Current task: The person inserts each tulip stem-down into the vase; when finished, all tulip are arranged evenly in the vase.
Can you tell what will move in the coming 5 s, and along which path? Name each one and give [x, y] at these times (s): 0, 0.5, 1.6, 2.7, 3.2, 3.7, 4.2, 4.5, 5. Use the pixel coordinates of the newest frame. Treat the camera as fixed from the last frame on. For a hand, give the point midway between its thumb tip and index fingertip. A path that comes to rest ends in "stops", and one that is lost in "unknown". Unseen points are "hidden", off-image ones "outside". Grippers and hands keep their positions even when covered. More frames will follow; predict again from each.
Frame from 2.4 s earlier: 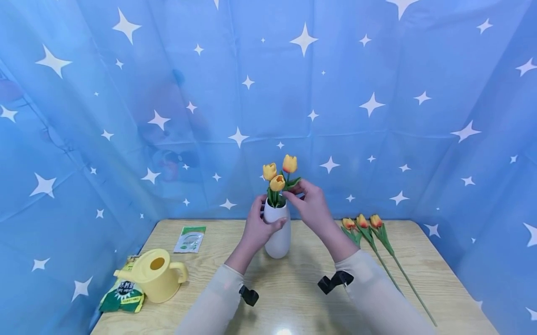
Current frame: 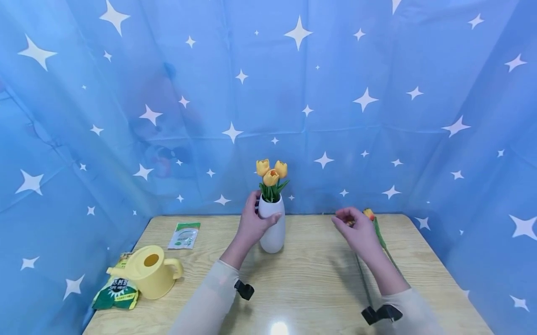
yellow tulip: [351, 237] [351, 237] [348, 244] [337, 232] [333, 225] [331, 220] [346, 220] [350, 220] [360, 203]
right hand: [340, 217] [359, 236] [358, 248] [349, 236] [345, 231] [343, 229] [341, 224] [342, 220] [354, 202]

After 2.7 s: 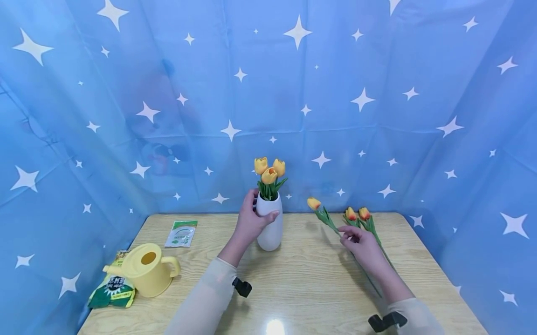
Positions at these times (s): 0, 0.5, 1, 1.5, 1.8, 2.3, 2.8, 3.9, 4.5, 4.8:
yellow tulip: [335, 229] [331, 223] [330, 217] [345, 217] [349, 217] [359, 200] [367, 184] [318, 163] [294, 170] [288, 173]
right hand: [346, 234] [342, 229] [340, 227] [338, 222] [339, 218] [351, 201] [356, 185] [311, 172] [290, 184] [286, 185]

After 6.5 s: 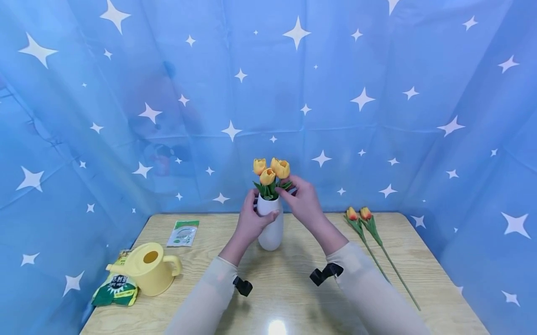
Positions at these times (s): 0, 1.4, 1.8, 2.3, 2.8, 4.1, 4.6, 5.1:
yellow-orange tulip: [365, 242] [365, 242] [365, 242] [365, 242] [353, 238] [356, 242] [347, 244] [333, 237]
right hand: [282, 188] [327, 208] [363, 226] [372, 238] [372, 241] [372, 245] [363, 246] [350, 239]

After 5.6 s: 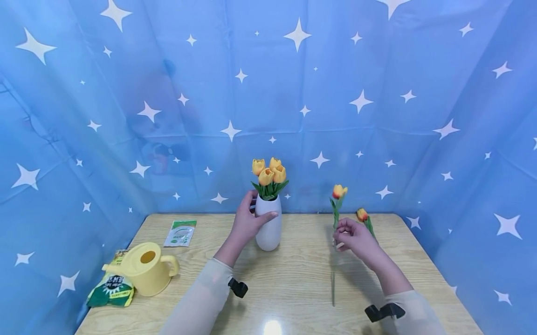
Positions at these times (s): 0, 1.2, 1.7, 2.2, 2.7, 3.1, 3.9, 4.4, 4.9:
yellow-orange tulip: [336, 227] [354, 202] [365, 192] [364, 178] [352, 167] [338, 160] [319, 162] [306, 170] [294, 180]
right hand: [341, 232] [354, 201] [366, 189] [360, 177] [344, 170] [330, 165] [314, 168] [301, 178] [287, 191]

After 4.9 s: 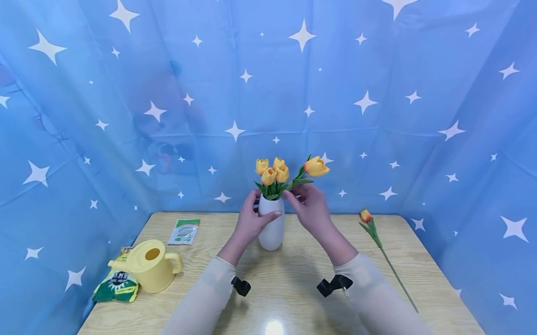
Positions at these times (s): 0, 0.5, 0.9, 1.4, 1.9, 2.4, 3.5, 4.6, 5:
yellow-orange tulip: [298, 180] [286, 181] [283, 180] [281, 180] [280, 182] stops
right hand: [291, 191] [284, 192] [285, 191] [283, 194] [282, 194] [280, 196] [321, 212] [385, 229] [395, 241]

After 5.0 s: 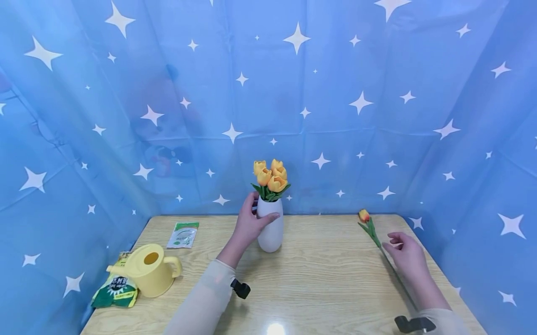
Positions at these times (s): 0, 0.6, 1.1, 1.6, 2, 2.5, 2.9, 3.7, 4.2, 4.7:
yellow-orange tulip: [380, 248] [382, 250] [382, 250] [378, 251] [373, 243] [381, 228] [380, 222] [383, 202] [378, 185] [359, 170]
right hand: [393, 240] [390, 251] [390, 253] [386, 254] [379, 248] [372, 230] [366, 223] [366, 200] [360, 187] [341, 176]

